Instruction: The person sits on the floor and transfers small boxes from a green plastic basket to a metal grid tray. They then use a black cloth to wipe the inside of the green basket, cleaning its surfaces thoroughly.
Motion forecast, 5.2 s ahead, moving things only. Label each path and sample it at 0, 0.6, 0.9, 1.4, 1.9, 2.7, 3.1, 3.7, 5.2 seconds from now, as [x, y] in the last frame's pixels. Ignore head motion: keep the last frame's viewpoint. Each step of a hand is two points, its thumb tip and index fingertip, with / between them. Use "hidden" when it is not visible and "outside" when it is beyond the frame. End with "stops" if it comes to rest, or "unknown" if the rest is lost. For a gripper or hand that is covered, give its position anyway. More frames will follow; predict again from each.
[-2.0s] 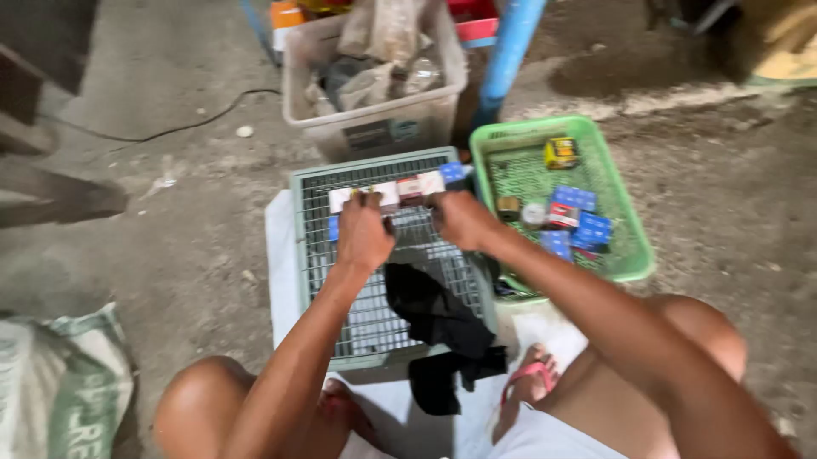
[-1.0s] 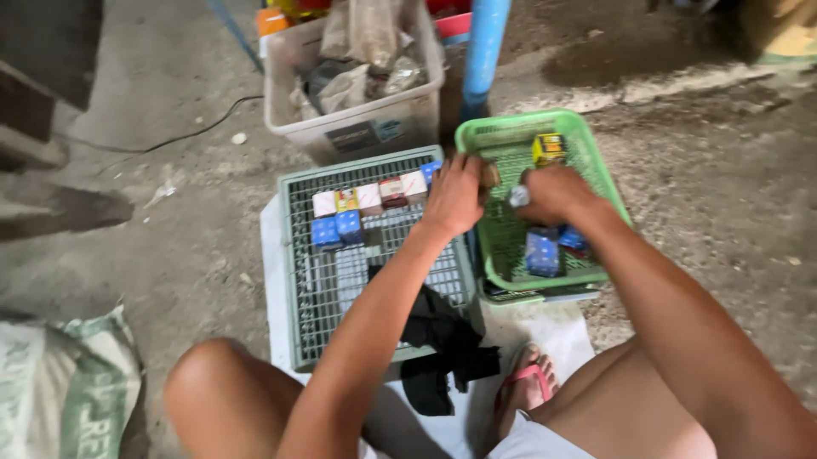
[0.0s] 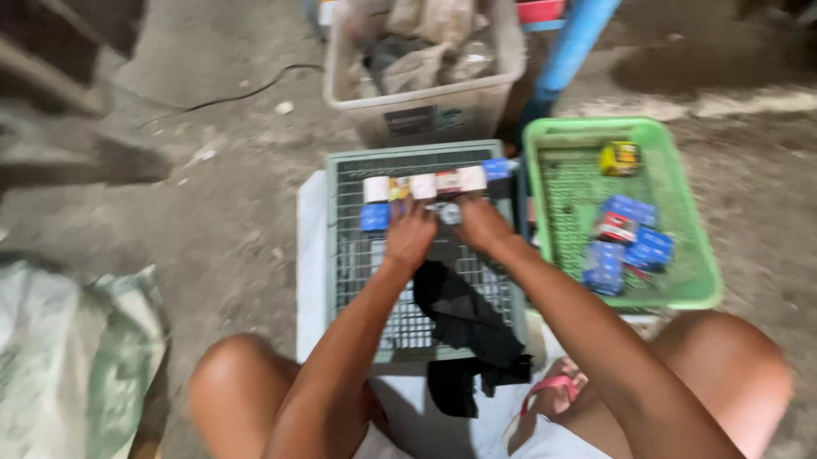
small blue box: [603, 268] [603, 268] [624, 257] [609, 225] [460, 209] [416, 237] [404, 239] [386, 242] [386, 242]
small blue box: [650, 249] [650, 249] [651, 248] [648, 246] [495, 207] [467, 225] [486, 215] stops
small blue box with light blue end: [629, 210] [629, 210] [629, 210] [629, 210] [629, 210] [629, 210] [629, 210] [629, 210] [512, 203]
small red and white box: [615, 227] [615, 227] [615, 227] [615, 227] [615, 227] [615, 227] [615, 227] [615, 227] [451, 215]
left hand: [428, 217]/[430, 213] [565, 256]/[562, 234] [622, 288]/[595, 268] [595, 259]/[568, 225] [440, 224]/[435, 189] [402, 250]/[400, 219] [379, 240]/[383, 219] [574, 254]/[580, 232] [448, 225]/[451, 186]
right hand: [461, 229]/[460, 206] [608, 228]/[611, 223] [658, 260]/[661, 254] [650, 259]/[669, 252] [512, 223]/[509, 188] [459, 238]/[454, 222] [453, 265]/[450, 251] [635, 212]/[649, 194] [526, 229]/[524, 180]

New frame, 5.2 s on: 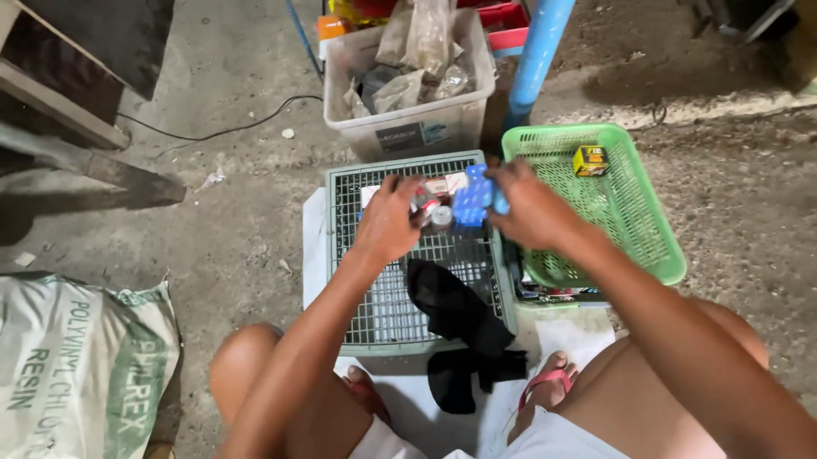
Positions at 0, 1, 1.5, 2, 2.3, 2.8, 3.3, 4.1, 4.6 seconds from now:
yellow and black small box: [590, 161] [590, 161] [586, 155] [588, 153] [588, 155] [586, 158] [579, 163] [467, 217] [449, 270]
small blue box with light blue end: [477, 193] [453, 214] [443, 223] stops
small red and white box: [424, 207] [407, 225] [399, 233] stops
left hand: [422, 216]/[424, 180] [435, 236]/[432, 220] [571, 191]/[571, 170] [572, 187]/[577, 149] [568, 180]/[575, 159] [573, 184]/[572, 158] [571, 182]/[557, 159] [461, 220]/[451, 202] [414, 310]/[419, 283]
right hand: [492, 216]/[489, 173] [470, 227]/[465, 205] [594, 180]/[590, 168] [581, 190]/[587, 180] [590, 188]/[590, 175] [595, 188]/[592, 174] [585, 183]/[588, 160] [468, 223]/[475, 203] [450, 275]/[463, 269]

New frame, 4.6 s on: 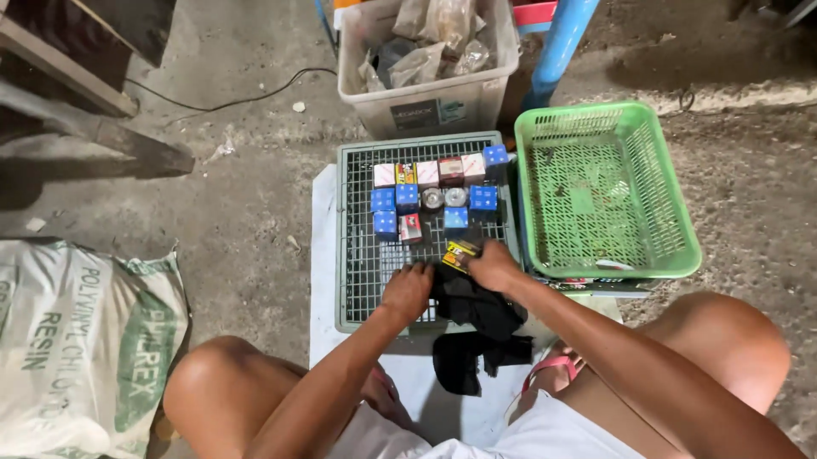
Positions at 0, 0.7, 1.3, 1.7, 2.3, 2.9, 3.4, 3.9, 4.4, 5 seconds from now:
yellow and black small box: [460, 256] [444, 239] [435, 222] [428, 242] stops
white and red paper scrap: [614, 264] [614, 264] [614, 264] [614, 264] [614, 264] [614, 264] [614, 264] [614, 264] [614, 264] [631, 234]
bunch of small dark metal parts: hidden hidden hidden hidden hidden hidden hidden [573, 175] [579, 201] hidden
left hand: [421, 296]/[427, 268] [454, 255]/[429, 238] [442, 249]/[446, 210] [546, 183]/[547, 185] [550, 185]/[545, 193] [547, 154]/[542, 159] [552, 148]/[543, 149] [582, 157]/[578, 163] [594, 206]/[587, 211] [588, 244]/[583, 246]
right hand: [461, 262]/[473, 255] [454, 247]/[460, 240] [545, 178]/[544, 173] [564, 179]/[563, 176] [556, 149]/[537, 135] [570, 154]/[559, 147] [577, 166]/[577, 163] [601, 161]/[605, 159] [592, 249]/[613, 248] [634, 233]/[644, 236]

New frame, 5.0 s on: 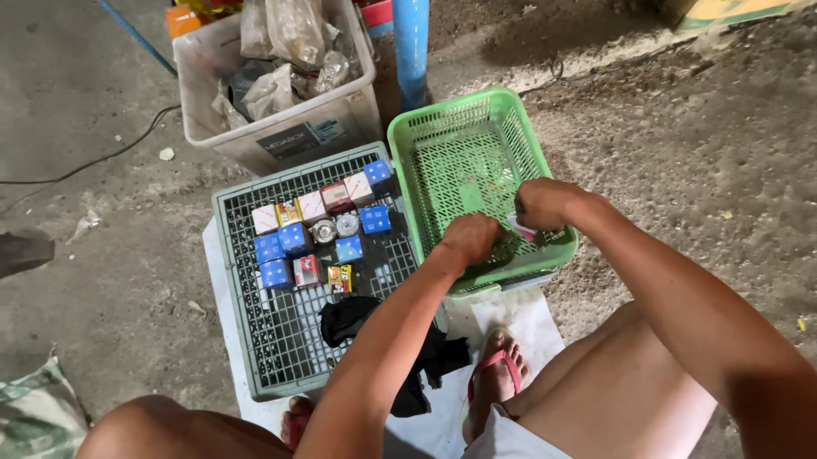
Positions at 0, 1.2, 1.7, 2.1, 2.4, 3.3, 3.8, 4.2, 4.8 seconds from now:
white and red paper scrap: [522, 227] [494, 234] stops
bunch of small dark metal parts: hidden [313, 267] [326, 285] [334, 288] [333, 284] [329, 278] [341, 274] stops
left hand: [491, 243]/[488, 245] [320, 241]/[328, 246] [323, 273]/[323, 269] [327, 280]/[329, 275] [326, 279]/[328, 274] [326, 270]/[328, 263] [348, 273]/[345, 266] [341, 281]/[342, 273] [334, 284]/[334, 273]
right hand: [524, 226]/[535, 226] [331, 248]/[325, 239] [346, 287]/[344, 280] [352, 283]/[351, 277] [353, 282]/[349, 274] [330, 279]/[324, 269] [349, 281]/[342, 274] [350, 284]/[345, 275] [353, 281]/[348, 269]

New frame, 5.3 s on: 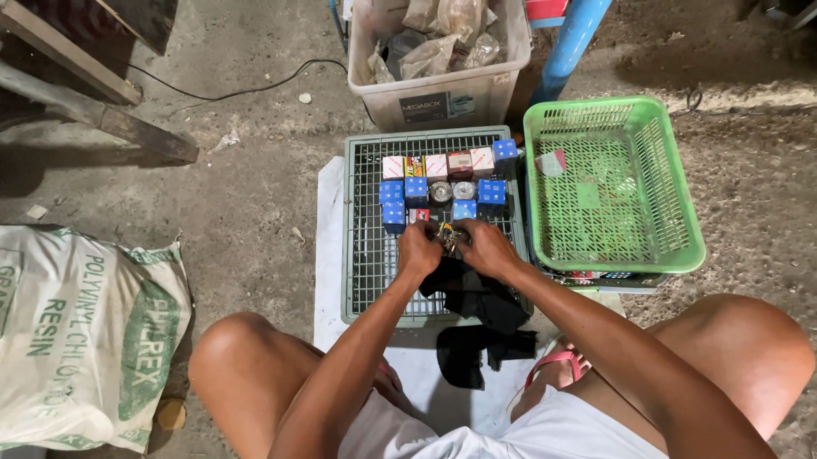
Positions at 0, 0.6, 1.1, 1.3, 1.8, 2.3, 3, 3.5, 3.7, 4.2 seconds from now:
green plastic basket: [611, 185] [611, 185] [618, 184] [624, 183] [654, 104] [607, 108] [480, 144] [418, 148] [426, 169] [501, 179]
black cloth: [475, 293] [475, 293] [475, 293] [475, 293] [475, 293] [475, 293] [453, 292] [557, 233] [598, 150] [462, 237]
left hand: [439, 239]/[437, 231] [439, 235]/[436, 231] [434, 236]/[433, 233] [439, 236]/[435, 233] [503, 239]/[484, 183] [507, 202]/[491, 133] [382, 201]/[375, 194] [331, 210]/[349, 190] [350, 207]/[350, 180] [415, 227]/[401, 188]
right hand: [459, 244]/[453, 229] [484, 226]/[488, 202] [531, 222]/[553, 179] [539, 210]/[560, 197] [667, 133]/[667, 125] [644, 126]/[604, 132] [482, 303]/[484, 289] [597, 225]/[567, 193] [614, 172]/[622, 131] [448, 273]/[444, 260]

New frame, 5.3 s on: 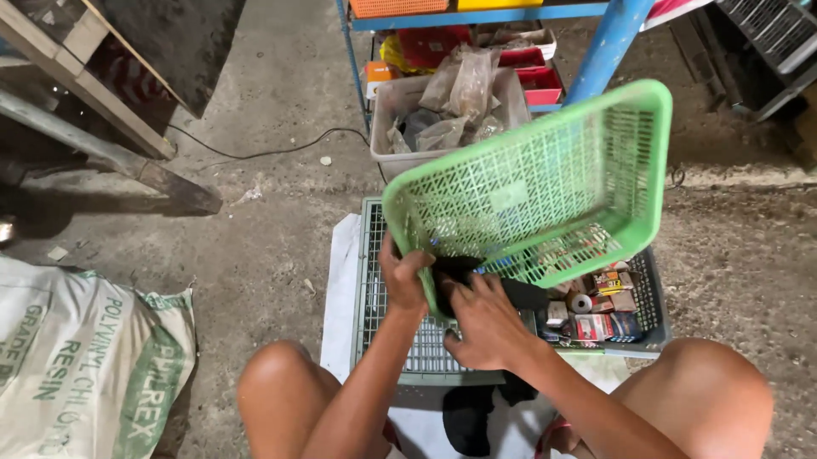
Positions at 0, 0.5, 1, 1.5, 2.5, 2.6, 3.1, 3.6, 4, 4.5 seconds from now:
green plastic basket: [526, 198] [511, 183] [497, 167] [491, 183] [481, 183] [477, 181] [497, 193] [519, 202] [524, 204] [519, 195]
black cloth: [479, 280] [477, 284] [454, 283] [532, 230] [532, 220] [502, 230] [517, 250] [564, 235] [576, 213] [571, 206]
left hand: [437, 262]/[424, 222] [421, 260]/[406, 222] [396, 260]/[392, 225] [402, 263]/[382, 222] [402, 264]/[382, 224] [404, 262]/[380, 220] [422, 267]/[398, 219] [432, 276]/[410, 225] [437, 280]/[414, 224] [426, 276]/[407, 227]
right hand: [448, 338]/[445, 288] [445, 338]/[445, 299] [445, 340]/[442, 290] [551, 256]/[541, 225] [550, 257]/[549, 224] [515, 274]/[518, 249] [516, 244]/[520, 237] [556, 223]/[562, 229] [545, 225]/[564, 223] [531, 233]/[563, 207]

